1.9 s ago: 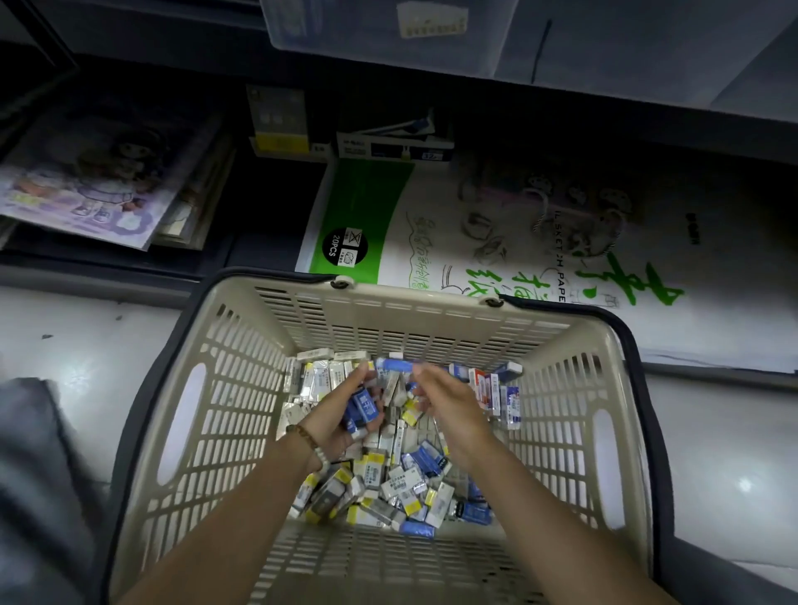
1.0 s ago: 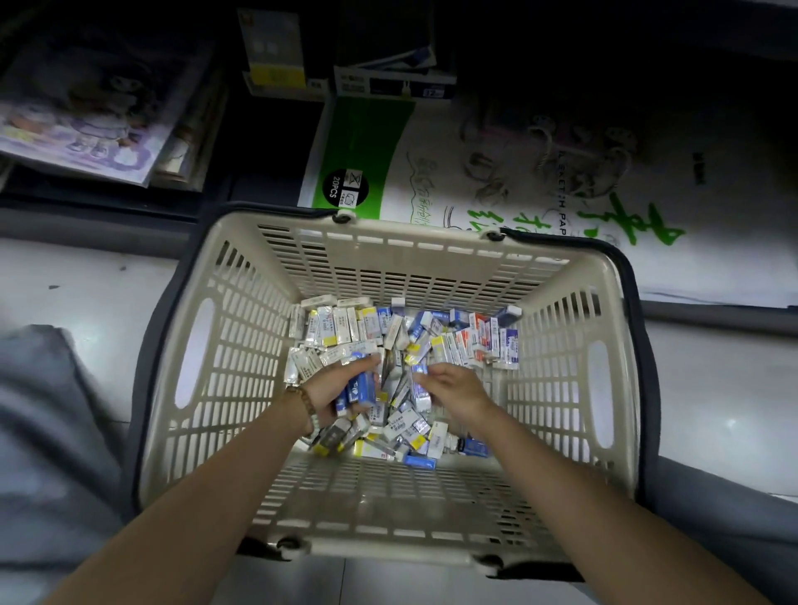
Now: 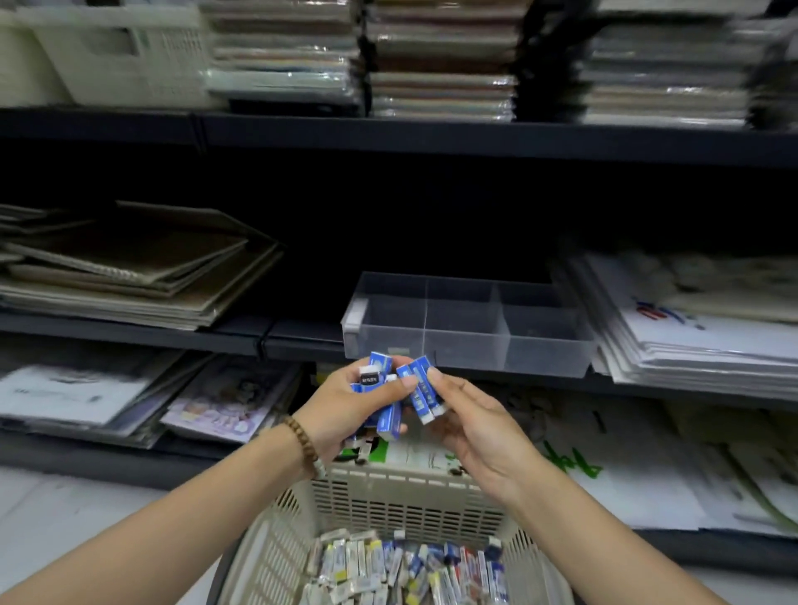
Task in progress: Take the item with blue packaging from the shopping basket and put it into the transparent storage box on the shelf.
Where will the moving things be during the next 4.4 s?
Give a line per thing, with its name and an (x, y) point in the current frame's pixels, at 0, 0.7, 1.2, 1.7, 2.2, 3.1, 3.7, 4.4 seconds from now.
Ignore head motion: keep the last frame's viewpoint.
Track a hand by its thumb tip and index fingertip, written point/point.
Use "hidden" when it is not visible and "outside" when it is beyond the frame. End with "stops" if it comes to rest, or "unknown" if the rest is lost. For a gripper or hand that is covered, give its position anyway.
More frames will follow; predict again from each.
bunch of blue-sleeved erasers: (379, 393) (380, 377) (313, 324) (324, 343) (326, 346) (354, 362) (344, 366) (353, 370)
pair of blue-sleeved erasers: (421, 388) (416, 375) (398, 283) (379, 307) (378, 315) (371, 305) stops
pair of blue-sleeved erasers: hidden hidden hidden hidden hidden (376, 365) (402, 356) (385, 359)
left hand: (415, 384)/(419, 368) (409, 366)/(414, 357) (330, 305)/(331, 295) (341, 321)/(346, 322) (343, 322)/(347, 322) (374, 342)/(385, 337) (372, 349)/(379, 366) (386, 361)/(391, 363)
right hand: (427, 374)/(411, 379) (423, 374)/(398, 389) (401, 283)/(407, 276) (373, 315)/(382, 299) (373, 310)/(388, 318) (371, 363)/(375, 371) (406, 355)/(397, 354) (397, 352)/(387, 360)

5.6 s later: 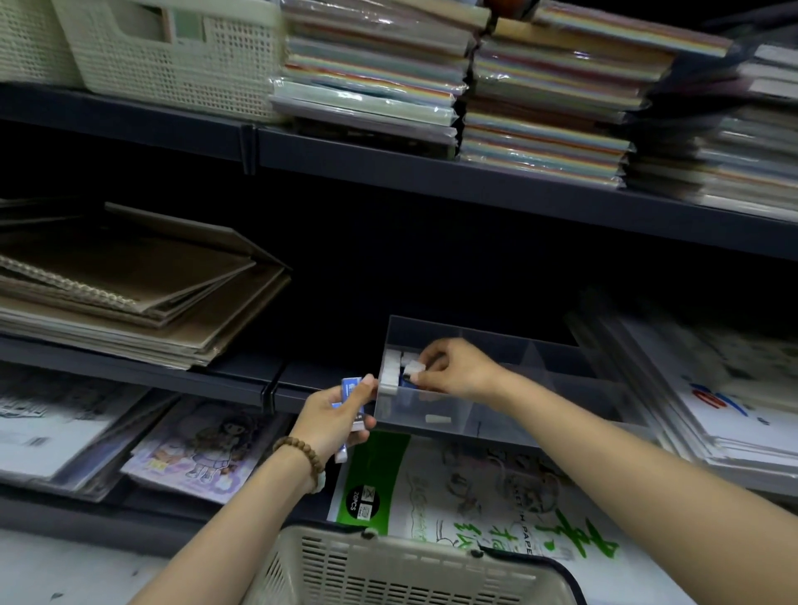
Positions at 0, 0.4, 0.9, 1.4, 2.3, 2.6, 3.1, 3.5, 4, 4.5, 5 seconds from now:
bunch of blue-sleeved erasers: (352, 404) (352, 404) (348, 402) (395, 435) (389, 490) (388, 478) (425, 470) (448, 450) (420, 346) (414, 366) (409, 367)
left hand: (373, 374)/(383, 387) (373, 373)/(381, 386) (368, 371)/(379, 384) (407, 382)/(433, 420) (412, 442)/(414, 470) (406, 464)/(413, 472) (423, 450)/(425, 437) (433, 430)/(433, 416) (379, 358)/(378, 336) (398, 403)/(380, 357) (396, 403)/(379, 357)
right hand: (407, 374)/(418, 365) (404, 371)/(409, 379) (401, 373)/(403, 378) (444, 405)/(429, 395) (480, 449)/(459, 447) (468, 475)/(452, 471) (468, 483)/(459, 474) (468, 463)/(443, 455) (439, 337)/(428, 338) (422, 349)/(416, 361) (415, 356)/(412, 356)

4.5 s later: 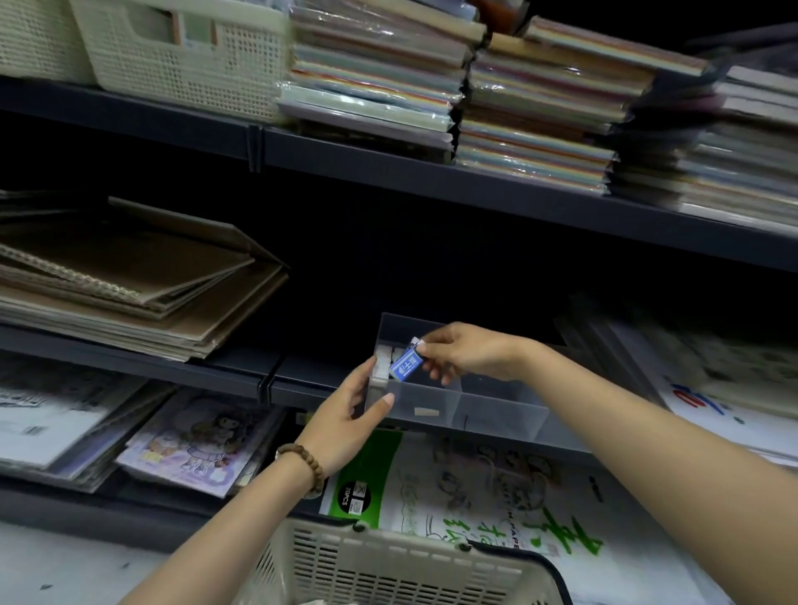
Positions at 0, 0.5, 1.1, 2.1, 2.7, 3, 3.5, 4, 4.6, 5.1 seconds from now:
bunch of blue-sleeved erasers: (408, 362) (403, 362) (402, 383) (400, 381) (399, 388) (399, 388) (399, 388) hidden hidden hidden
left hand: (391, 396)/(375, 352) (390, 396)/(374, 352) (390, 391)/(375, 352) (386, 391)/(380, 352) (381, 405)/(377, 364) (375, 543)/(382, 517) outside outside outside outside
right hand: (416, 346)/(410, 357) (409, 352)/(406, 352) (394, 371)/(405, 378) (397, 369)/(403, 373) (419, 368)/(415, 354) (472, 535)/(471, 525) outside outside outside outside

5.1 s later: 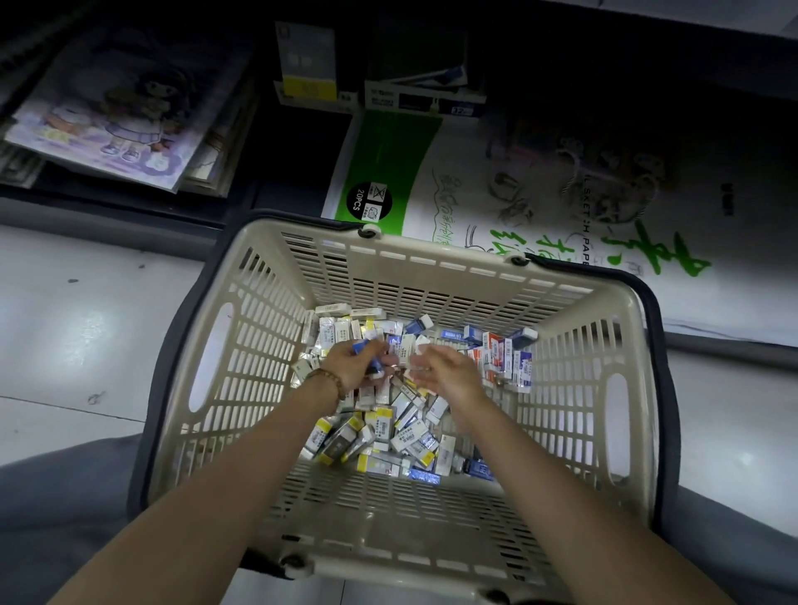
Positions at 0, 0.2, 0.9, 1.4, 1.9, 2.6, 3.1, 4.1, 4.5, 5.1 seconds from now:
bunch of blue-sleeved erasers: (368, 355) (337, 357) (324, 357) (326, 371) (349, 389) (383, 408) (402, 397) (368, 399) (363, 409) (351, 403)
left hand: (383, 337)/(390, 356) (351, 341)/(356, 351) (339, 338)/(348, 357) (346, 355)/(348, 361) (371, 358)/(375, 381) (400, 382)/(405, 395) (422, 364)/(426, 380) (397, 373)/(393, 391) (396, 397)/(392, 406) (380, 389)/(379, 398)
right hand: (420, 349)/(414, 346) (411, 325)/(412, 333) (385, 350)/(389, 338) (400, 363)/(403, 341) (410, 373)/(417, 366) (466, 474)/(471, 456) (417, 408)/(415, 391) (428, 385)/(422, 385) (413, 397)/(398, 409) (412, 475)/(420, 482)

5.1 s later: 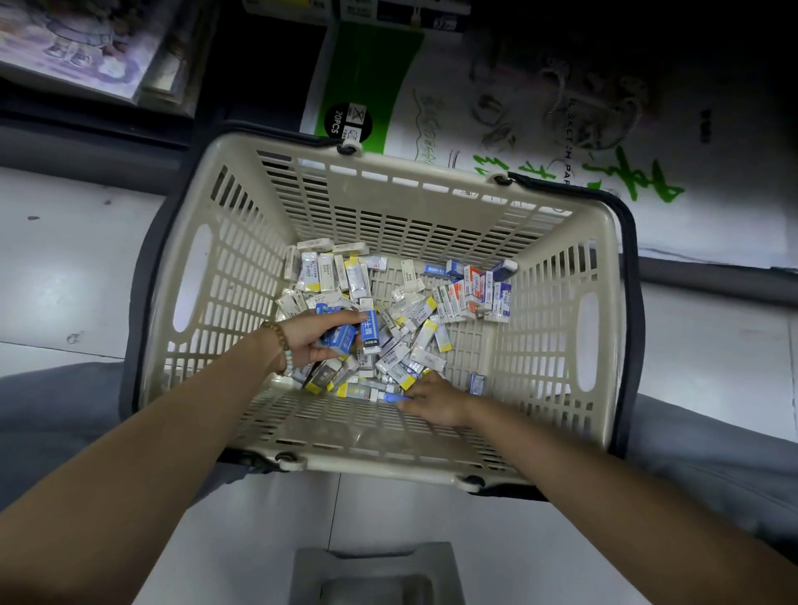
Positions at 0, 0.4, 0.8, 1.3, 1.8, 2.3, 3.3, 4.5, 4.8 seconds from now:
bunch of blue-sleeved erasers: (337, 331) (335, 310) (355, 136) outside outside outside hidden outside outside
blue-sleeved eraser: (395, 398) (389, 396) (537, 191) hidden outside outside hidden outside outside
left hand: (365, 317)/(363, 326) (360, 292)/(362, 300) (419, 102)/(417, 111) unknown
right hand: (397, 400)/(405, 407) (398, 403)/(401, 391) (528, 198)/(513, 188) unknown

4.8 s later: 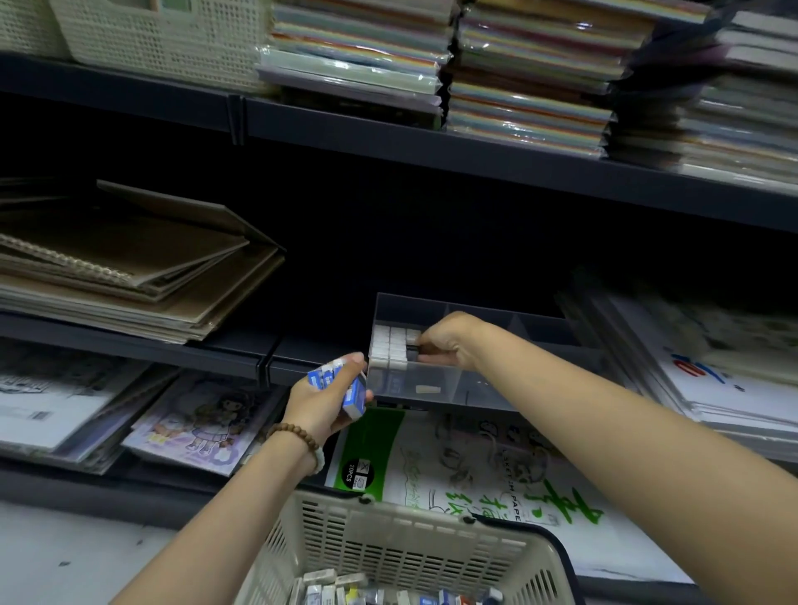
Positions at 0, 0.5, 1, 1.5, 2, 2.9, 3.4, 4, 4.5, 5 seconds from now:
bunch of blue-sleeved erasers: (342, 385) (389, 413) (404, 443) (394, 433) (355, 382) (341, 376) (337, 372) (402, 458) (366, 423) (426, 431)
pair of blue-sleeved erasers: hidden (427, 420) (445, 439) (440, 434) (443, 344) (416, 349) (416, 353) (423, 357) stops
left hand: (363, 355)/(363, 358) (424, 416)/(432, 407) (445, 428)/(456, 440) (440, 428)/(447, 438) (395, 358)/(404, 364) (374, 354)/(374, 349) (366, 350)/(371, 349) (435, 415)/(463, 448) (380, 389)/(377, 428) (434, 435)/(439, 421)
right hand: (417, 344)/(417, 341) (423, 416)/(412, 382) (459, 420)/(449, 410) (465, 425)/(435, 418) (461, 336)/(444, 332) (410, 344)/(425, 343) (422, 338)/(429, 336) (428, 452)/(416, 433) (477, 419)/(454, 416) (452, 426)/(449, 424)

